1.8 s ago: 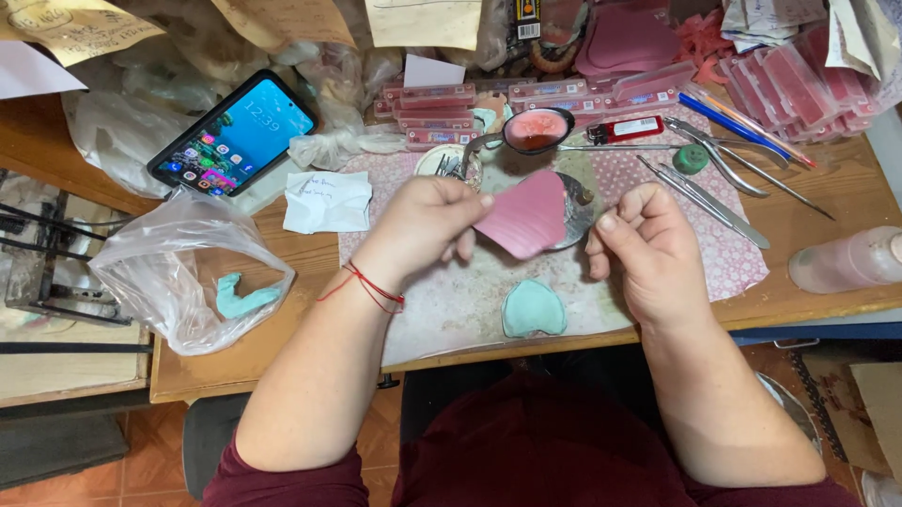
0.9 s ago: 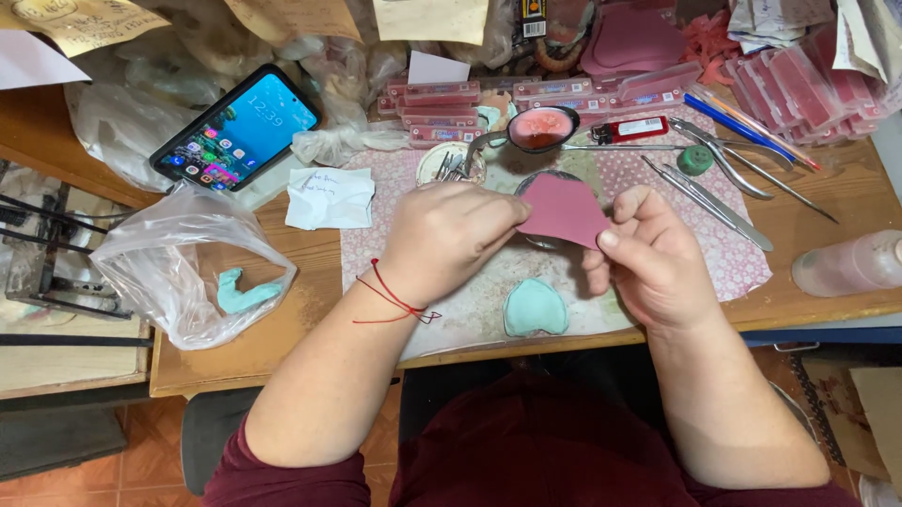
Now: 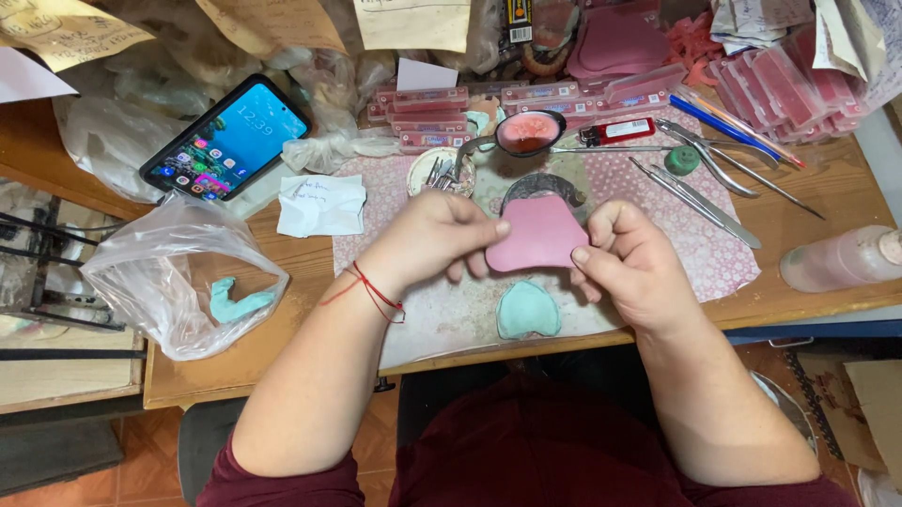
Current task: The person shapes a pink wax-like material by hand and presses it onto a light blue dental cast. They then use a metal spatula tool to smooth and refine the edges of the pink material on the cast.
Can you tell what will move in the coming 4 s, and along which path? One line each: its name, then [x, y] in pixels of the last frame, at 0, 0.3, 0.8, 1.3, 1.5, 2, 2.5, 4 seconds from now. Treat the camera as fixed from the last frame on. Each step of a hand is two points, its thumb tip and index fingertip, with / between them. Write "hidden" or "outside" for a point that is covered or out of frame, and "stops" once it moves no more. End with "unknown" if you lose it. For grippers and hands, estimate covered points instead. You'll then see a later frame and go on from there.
pink wax sheet: [537, 234] [507, 201] [533, 213] [578, 208] [556, 227] [542, 247] [530, 237] [541, 226]
left hand: [504, 229]/[501, 249] [474, 205]/[477, 220] [494, 216]/[496, 233] [504, 215]/[512, 199] [495, 206]/[499, 196] [506, 223]/[503, 239] [494, 217]/[495, 231] [498, 215]/[496, 232]
right hand: [574, 254]/[597, 241] [605, 214]/[626, 215] [606, 212]/[616, 218] [623, 205]/[646, 197] [598, 220]/[621, 208] [580, 238]/[606, 228] [603, 215]/[621, 213] [580, 240]/[608, 232]

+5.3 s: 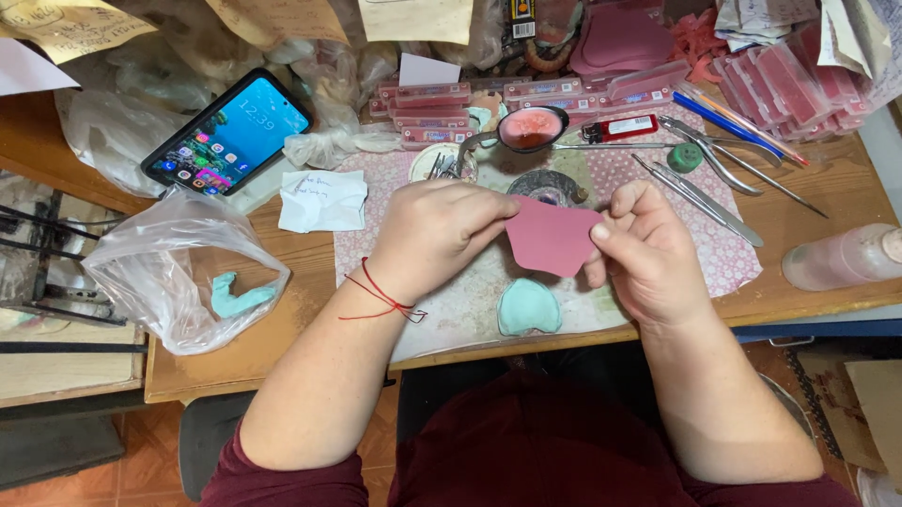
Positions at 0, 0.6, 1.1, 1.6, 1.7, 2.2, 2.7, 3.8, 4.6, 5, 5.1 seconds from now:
pink wax sheet: [552, 235] [580, 204] [542, 247] [519, 222] [517, 216] [558, 209] [557, 203] [559, 200] [556, 275] [539, 218] [546, 201]
left hand: [508, 219]/[514, 210] [491, 198]/[492, 187] [506, 217]/[510, 235] [483, 195]/[488, 214] [484, 191]/[486, 210] [515, 223]/[519, 217] [487, 199]/[475, 196] [510, 191]/[513, 203] [537, 251]/[532, 230] [507, 203]/[500, 193] [508, 203]/[500, 196]
right hand: [593, 229]/[617, 212] [621, 207]/[648, 206] [597, 230]/[619, 223] [612, 215]/[625, 211] [612, 216]/[626, 209] [599, 219]/[622, 206] [599, 216]/[623, 214] [604, 176]/[613, 189] [537, 225]/[559, 198] [578, 233]/[585, 211] [584, 203]/[594, 191]

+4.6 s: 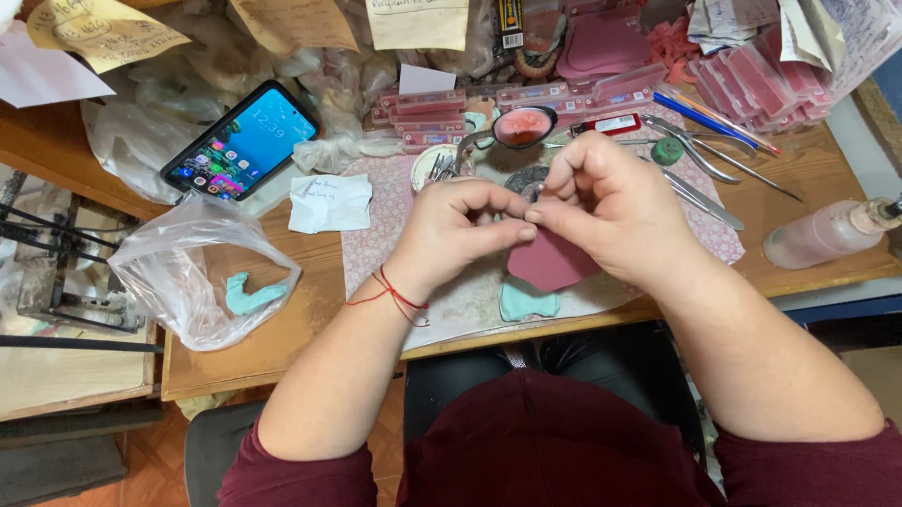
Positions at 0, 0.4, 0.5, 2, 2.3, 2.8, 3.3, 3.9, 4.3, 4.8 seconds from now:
pink wax sheet: [551, 255] [533, 204] [540, 188] [574, 178] [540, 180] [532, 202] [520, 209] [552, 187] [573, 186] [570, 186]
left hand: [533, 234]/[528, 215] [504, 190]/[497, 181] [505, 190]/[497, 183] [524, 202]/[516, 209] [496, 195]/[493, 199] [491, 189]/[472, 181] [482, 185]/[470, 167] [510, 197]/[517, 197] [536, 210]/[528, 215] [527, 201]/[520, 211]
right hand: [531, 209]/[551, 183] [571, 218]/[576, 197] [575, 190]/[583, 178] [624, 178]/[630, 187] [594, 187]/[593, 194] [575, 180]/[598, 163] [560, 196]/[584, 179] [598, 186]/[602, 184] [624, 171]/[620, 173] [622, 179]/[617, 178]

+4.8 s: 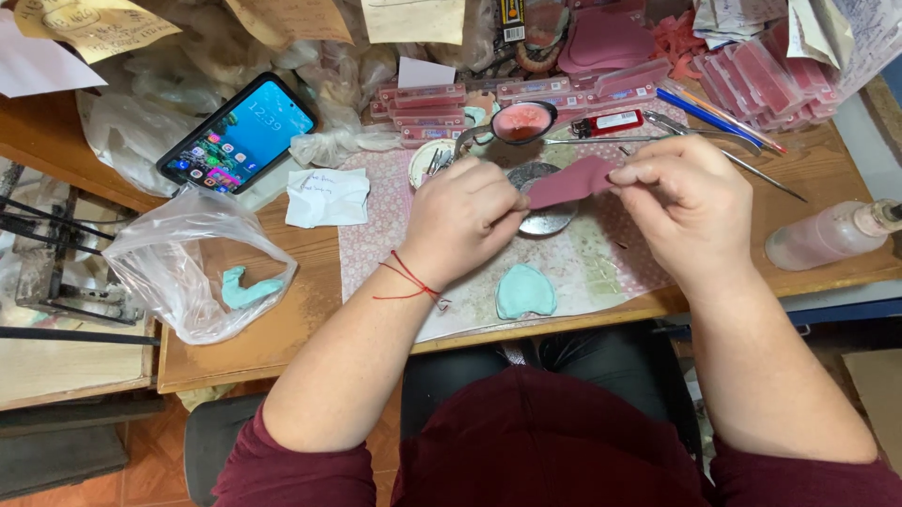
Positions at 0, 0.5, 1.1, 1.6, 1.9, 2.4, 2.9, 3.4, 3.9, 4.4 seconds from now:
pink wax sheet: [568, 183] [553, 191] [533, 209] [528, 193] [548, 182] [571, 181] [552, 190] [564, 185] [541, 190] [519, 218]
left hand: [524, 197]/[517, 208] [503, 204]/[501, 205] [489, 193]/[473, 183] [486, 176]/[483, 142] [501, 187]/[512, 179] [525, 199]/[525, 206] [491, 201]/[493, 205] [513, 198]/[517, 199] [492, 192]/[487, 179] [480, 191]/[465, 182]
right hand: [622, 177]/[617, 176] [599, 185]/[611, 184] [566, 181]/[596, 169] [573, 203]/[582, 158] [594, 183]/[599, 177] [621, 167]/[616, 168] [605, 182]/[607, 181] [612, 169]/[615, 170] [587, 176]/[599, 163] [554, 194]/[584, 183]

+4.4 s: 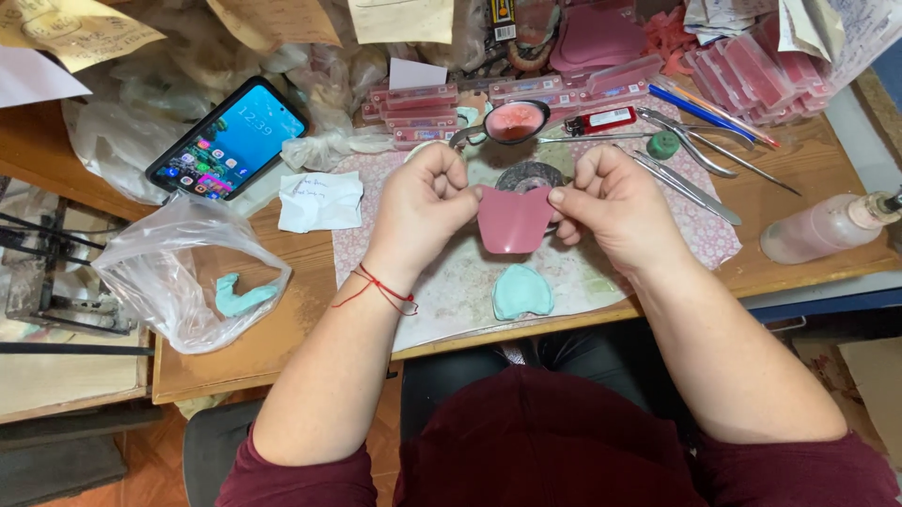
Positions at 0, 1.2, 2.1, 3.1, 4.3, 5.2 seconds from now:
pink wax sheet: [514, 220] [559, 188] [526, 286] [526, 286] [551, 319] [554, 330]
light blue dental cast: [521, 293] [521, 293] [521, 293] [519, 322] [530, 321] [529, 342]
left hand: [474, 193]/[460, 184] [501, 196]/[505, 201] [494, 324]/[489, 321] [505, 323]/[513, 307] [527, 324]/[500, 265] [510, 319]/[500, 280]
right hand: [549, 195]/[578, 183] [610, 173]/[618, 173] [573, 295]/[568, 303] [536, 318]/[533, 303] [538, 328]/[530, 269] [552, 319]/[562, 256]

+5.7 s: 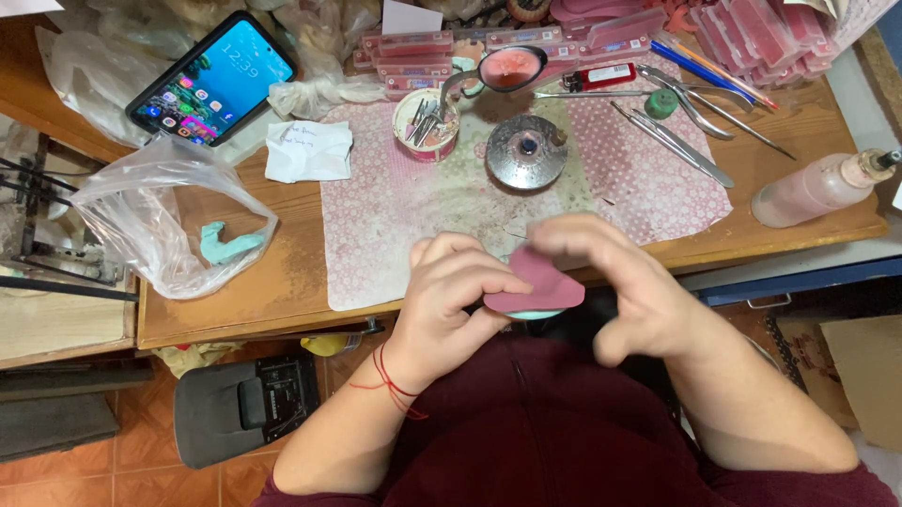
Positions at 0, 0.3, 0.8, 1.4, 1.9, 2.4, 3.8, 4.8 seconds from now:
pink wax sheet: [536, 283] [531, 294] [543, 295] [535, 301] [507, 256] [512, 246] [513, 246] [513, 269]
light blue dental cast: [531, 311] [531, 307] [519, 265] [523, 265] [492, 226] [494, 223] [494, 218] [504, 238]
translucent alcohol torch bottle: [812, 189] [812, 189] [812, 189] [812, 189] [807, 200] [569, 256] [585, 266] [822, 162]
left hand: [523, 305]/[524, 290] [535, 323]/[525, 292] [522, 307]/[541, 297] [530, 298]/[528, 290] [502, 245]/[511, 245] [499, 251]/[499, 192] [500, 249]/[485, 178] [501, 254]/[512, 239]
right hand: [619, 373]/[536, 237] [531, 327]/[541, 298] [546, 309]/[545, 286] [646, 281]/[687, 294] [751, 202]/[831, 178] [538, 293]/[571, 223] [558, 293]/[587, 242] [781, 175]/[841, 144]

